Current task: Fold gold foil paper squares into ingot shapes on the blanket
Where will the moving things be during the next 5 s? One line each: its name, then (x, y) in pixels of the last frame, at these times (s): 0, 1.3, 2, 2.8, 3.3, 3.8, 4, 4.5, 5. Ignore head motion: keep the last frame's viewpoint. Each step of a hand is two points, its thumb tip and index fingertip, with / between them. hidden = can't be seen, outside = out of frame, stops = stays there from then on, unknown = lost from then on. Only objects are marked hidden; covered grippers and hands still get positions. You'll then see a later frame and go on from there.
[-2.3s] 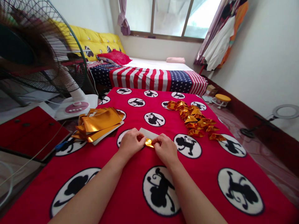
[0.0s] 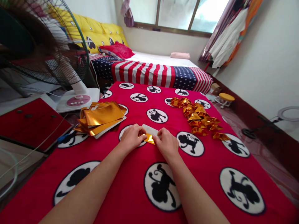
left hand: (144, 135)/(145, 135) (155, 147)/(160, 145) (152, 139)/(155, 142) (154, 147)/(155, 147) (155, 147)/(155, 148) (154, 144)/(154, 146) (153, 143)/(153, 146) (153, 144)/(153, 146) (153, 142)/(151, 144)
right hand: (158, 135)/(159, 135) (166, 137)/(164, 136) (164, 144)/(159, 141) (162, 145)/(159, 143) stops

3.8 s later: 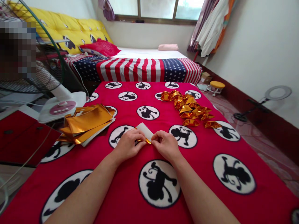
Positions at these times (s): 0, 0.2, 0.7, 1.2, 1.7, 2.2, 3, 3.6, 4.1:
right hand: (154, 141)/(152, 141) (153, 140)/(152, 141) (154, 142)/(152, 142) (154, 141)/(152, 142) (155, 141)/(153, 141) (155, 143)/(153, 144) (154, 141)/(154, 144) (154, 141)/(149, 139) (146, 140)/(148, 141)

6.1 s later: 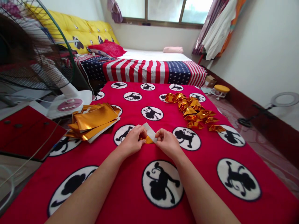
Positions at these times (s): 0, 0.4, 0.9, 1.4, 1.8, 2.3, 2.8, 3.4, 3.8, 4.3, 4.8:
left hand: (144, 140)/(146, 138) (144, 140)/(150, 141) (150, 141)/(154, 144) (144, 138)/(148, 143) (149, 139)/(150, 139) (149, 139)/(152, 140) stops
right hand: (159, 142)/(156, 138) (163, 133)/(162, 130) (158, 134)/(157, 127) (159, 133)/(157, 129) (162, 132)/(159, 128) (162, 137)/(155, 132) (157, 142)/(152, 142) (154, 139)/(153, 140) (157, 139)/(156, 140) stops

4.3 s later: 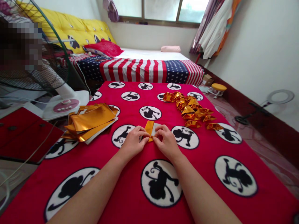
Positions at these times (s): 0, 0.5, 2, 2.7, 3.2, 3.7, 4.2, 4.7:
left hand: (148, 138)/(151, 138) (150, 139)/(151, 138) (149, 139)/(153, 138) (150, 139)/(153, 138) (151, 139)/(152, 138) (149, 139)/(151, 138) (142, 135)/(147, 135) (139, 134)/(144, 135)
right hand: (155, 137)/(155, 140) (154, 136)/(154, 138) (155, 136)/(154, 139) (157, 136)/(155, 135) (157, 135)/(155, 136) (159, 133)/(157, 134) stops

